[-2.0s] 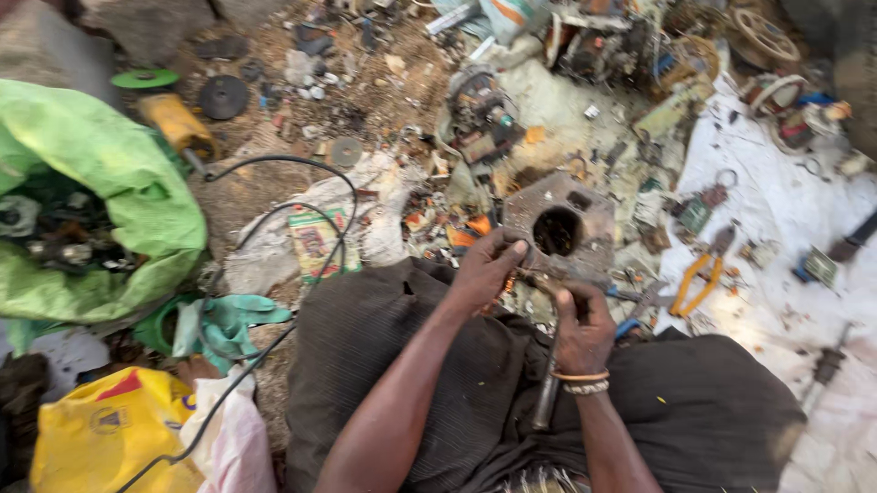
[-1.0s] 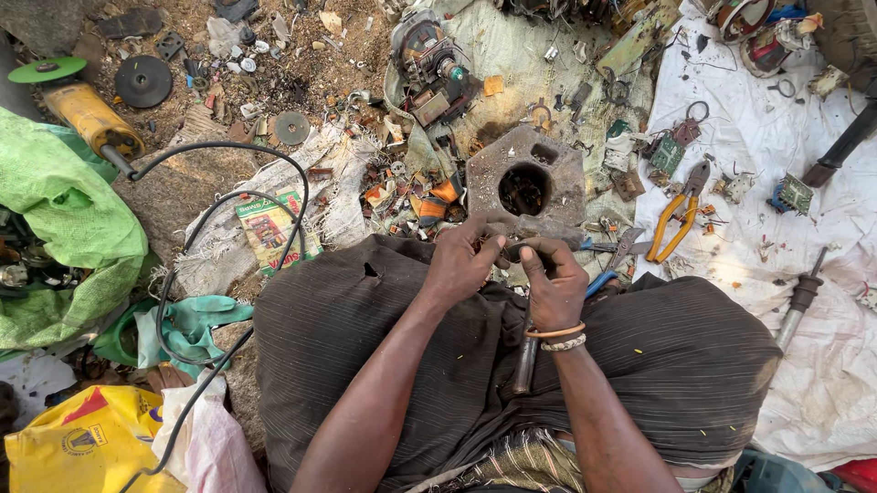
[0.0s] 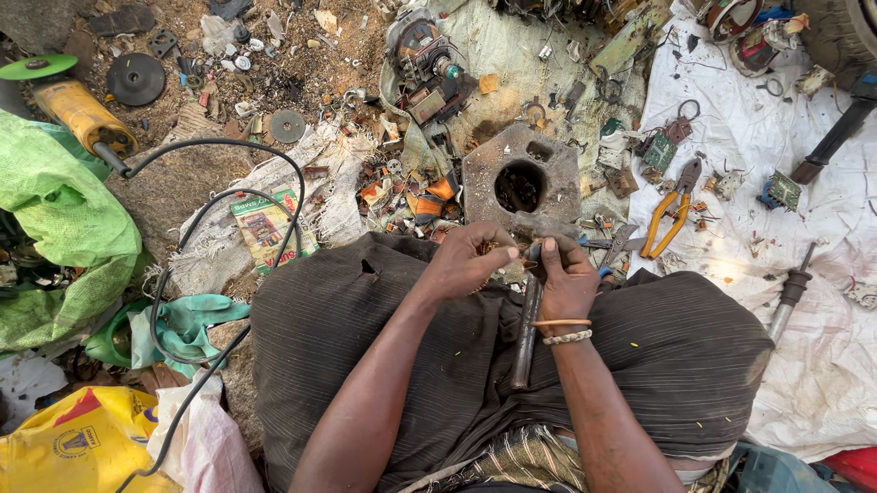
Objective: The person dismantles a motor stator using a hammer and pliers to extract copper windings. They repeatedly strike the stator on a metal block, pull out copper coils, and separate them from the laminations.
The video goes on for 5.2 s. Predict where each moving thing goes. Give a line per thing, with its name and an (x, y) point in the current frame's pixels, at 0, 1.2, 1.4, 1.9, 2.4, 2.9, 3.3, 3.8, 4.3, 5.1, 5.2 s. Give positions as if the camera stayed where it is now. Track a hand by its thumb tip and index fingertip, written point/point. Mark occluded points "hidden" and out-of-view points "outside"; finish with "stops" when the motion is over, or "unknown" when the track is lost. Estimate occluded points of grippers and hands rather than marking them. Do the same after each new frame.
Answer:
copper-wound stator piece: (532, 253) (491, 241) (503, 242) (520, 255) (518, 248) (528, 254) (530, 249) (534, 239) (508, 260) (510, 256) (516, 255)
left hand: (512, 250)/(507, 249) (484, 203)/(471, 166) (488, 205)/(472, 170) (523, 241)/(491, 173) (494, 211)/(489, 199) (520, 241)/(504, 229) (501, 219)/(504, 222) (275, 272)/(289, 241) (400, 219)/(407, 212) (486, 209)/(471, 194) (494, 225)/(477, 213)
right hand: (553, 242)/(550, 235) (487, 256)/(487, 246) (505, 254)/(498, 238) (502, 251)/(507, 239) (514, 244)/(519, 234) (519, 244)/(526, 234) (524, 246)/(531, 236) (543, 237)/(550, 231) (503, 277)/(516, 234) (519, 262)/(513, 250) (529, 256)/(523, 243)

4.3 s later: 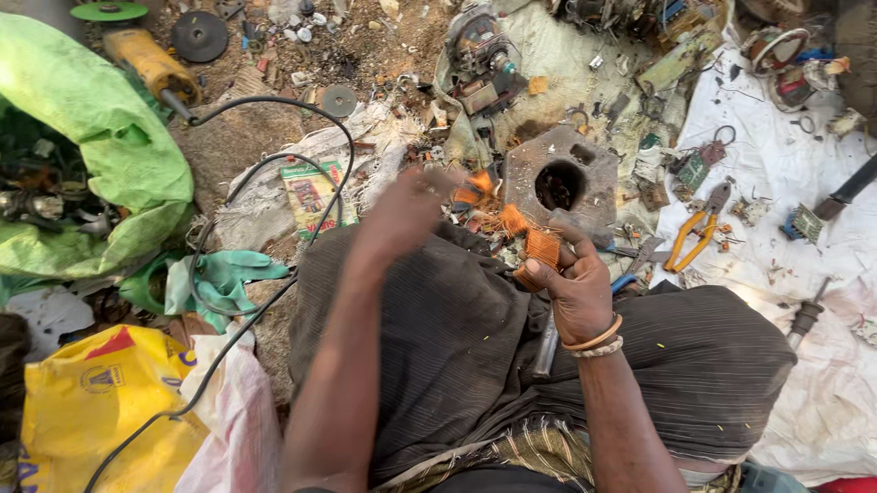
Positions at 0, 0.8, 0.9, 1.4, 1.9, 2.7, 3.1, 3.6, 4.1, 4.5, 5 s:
copper-wound stator piece: (540, 251) (541, 248) (546, 247) (543, 248) (546, 252) (550, 255) (556, 258) (572, 258) (548, 253) (519, 262) (518, 247)
dark grey core fragment: hidden hidden hidden hidden hidden hidden (545, 230) (530, 230) outside hidden hidden
left hand: (438, 198)/(444, 193) (524, 198)/(508, 183) (530, 214)/(511, 203) (533, 227)/(518, 181) (539, 247)/(534, 234) (544, 246)/(534, 248) (545, 231)/(538, 237) (533, 219)/(540, 210) (77, 162)/outside (524, 257)/(510, 232) (505, 222)/(497, 207)
right hand: (534, 266)/(550, 227) (548, 254)/(543, 243) (560, 250)/(554, 237) (545, 255)/(538, 247) (554, 252)/(544, 244) (557, 251)/(546, 253) (575, 243)/(562, 246) (576, 245)/(574, 241) (552, 244)/(554, 238) (514, 279)/(549, 233) (530, 261)/(527, 250)

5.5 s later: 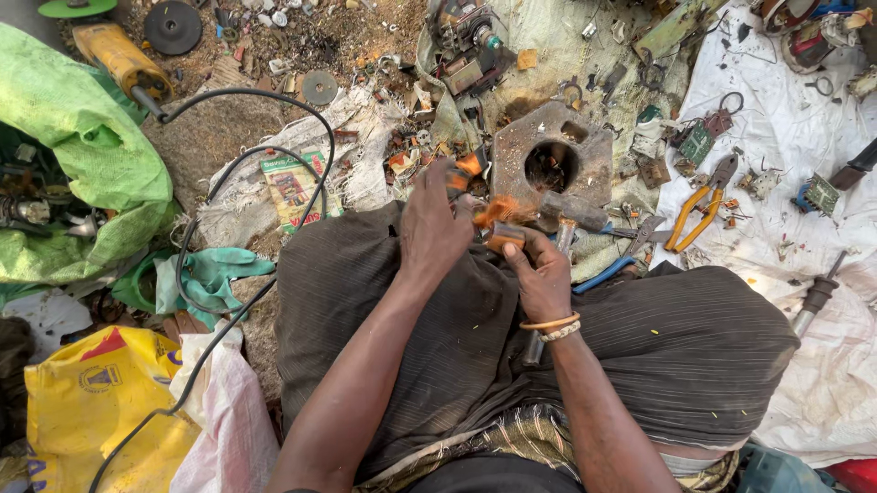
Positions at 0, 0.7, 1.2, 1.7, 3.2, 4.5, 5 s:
steel-handled hammer: (562, 246) (562, 246) (538, 275) (517, 219) (552, 244) (565, 293) (565, 293)
copper-wound stator piece: (504, 237) (511, 188) (514, 184) (496, 186) (512, 187) (514, 186) (519, 185)
left hand: (472, 197)/(452, 160) (493, 192)/(490, 197) (487, 184)/(485, 180) (490, 184)/(492, 175) (481, 176)/(485, 161) (499, 169)/(495, 180) (542, 193)/(529, 152)
right hand: (503, 247)/(505, 229) (527, 179)/(528, 170) (550, 260)/(582, 253) (528, 228)/(544, 205) (552, 250)/(575, 219) (551, 229)/(561, 215) (570, 188)/(595, 159)

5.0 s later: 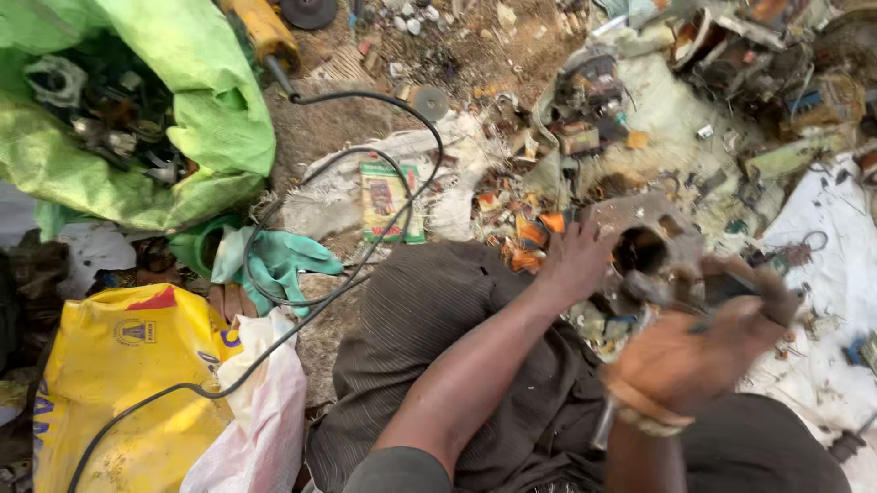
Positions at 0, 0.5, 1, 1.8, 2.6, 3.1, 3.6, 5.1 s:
copper-wound stator piece: (601, 251) (606, 252) (644, 284) (642, 279) (656, 289) (658, 288) (656, 290) (647, 295)
left hand: (623, 265)/(619, 222) (603, 260)/(602, 237) (634, 278)/(644, 265) (631, 253)/(638, 248) (650, 295)/(644, 276) (639, 288)/(649, 267) (646, 310)/(664, 267) (652, 293)/(637, 278)
right hand: (728, 297)/(752, 274) (645, 295)/(641, 286) (646, 292)/(659, 277) (675, 298)/(683, 293) (670, 293)/(684, 284) (665, 296)/(681, 285) (672, 298)/(680, 289) (652, 303)/(659, 285)

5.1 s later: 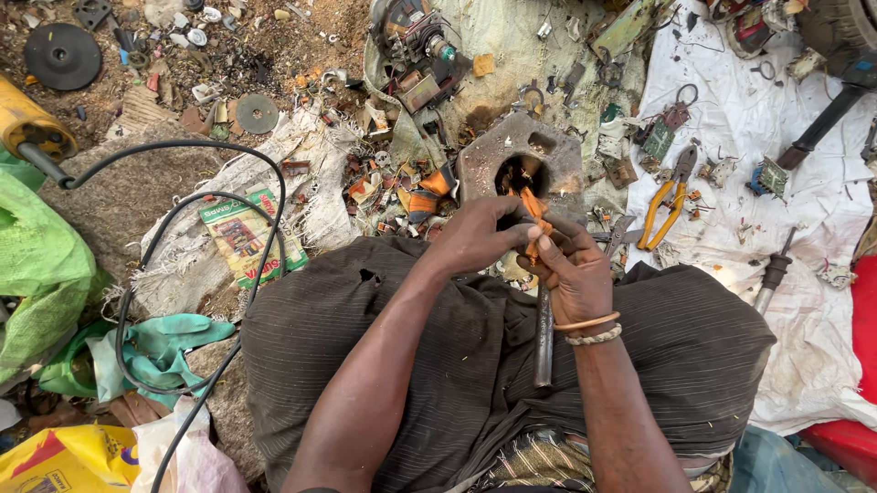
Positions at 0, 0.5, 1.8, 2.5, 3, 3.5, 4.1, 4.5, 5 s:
copper-wound stator piece: (539, 233) (539, 232) (538, 239) (545, 237) (525, 218) (536, 228) (532, 232) (527, 214) (536, 210)
left hand: (539, 231)/(525, 220) (533, 218)/(516, 227) (535, 210)/(515, 222) (542, 224)/(530, 217) (524, 201)/(516, 201) (536, 225)/(525, 229) (529, 205)/(525, 206) (535, 236)/(528, 210) (527, 203)/(530, 202)
right hand: (546, 239)/(548, 217) (533, 256)/(560, 208) (510, 266)/(535, 236) (571, 239)/(570, 231) (530, 258)/(528, 252) (544, 253)/(539, 245) (533, 251)/(541, 245) (551, 230)/(549, 221) (552, 232)/(551, 218)

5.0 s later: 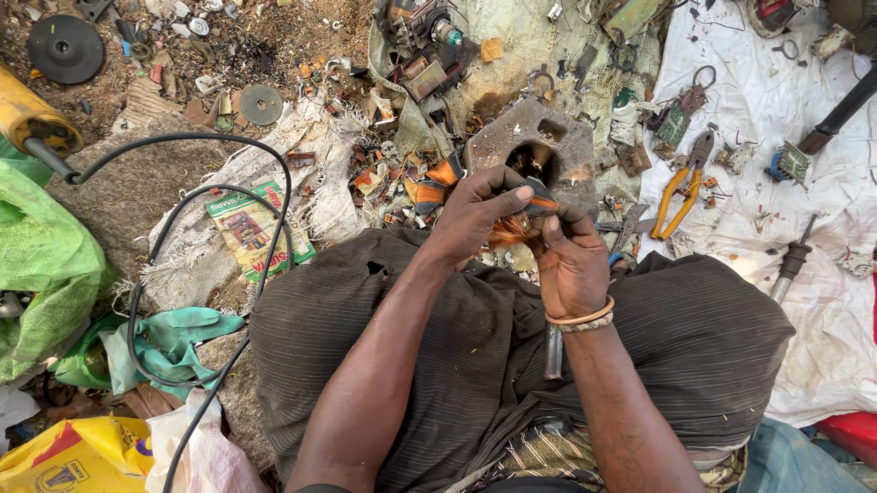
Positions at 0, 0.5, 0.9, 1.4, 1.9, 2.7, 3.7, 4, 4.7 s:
steel-handled hammer: (554, 342) (554, 342) (549, 287) (524, 269) (513, 261) (546, 295) (546, 295) (546, 295) hidden
copper-wound stator piece: (540, 200) (522, 193) (479, 188) (485, 192) (478, 195) (538, 211) (547, 227) (544, 216) hidden
loose copper wire bundle: (508, 230) (500, 223) (464, 233) (475, 231) (474, 235) (501, 244) (506, 247) (501, 253) hidden
left hand: (530, 193)/(534, 192) (515, 173)/(524, 180) (475, 187)/(472, 175) (467, 195)/(456, 182) (465, 198)/(452, 184) (529, 208)/(523, 212) (543, 216)/(533, 217) (540, 226)/(533, 225) (505, 180)/(510, 169)
right hand: (556, 222)/(555, 208) (530, 232)/(527, 224) (551, 229)/(580, 204) (530, 254)/(523, 245) (510, 256)/(519, 228) (548, 237)/(566, 218) (563, 214)/(556, 205) (557, 211)/(556, 207) (495, 294)/(438, 174)

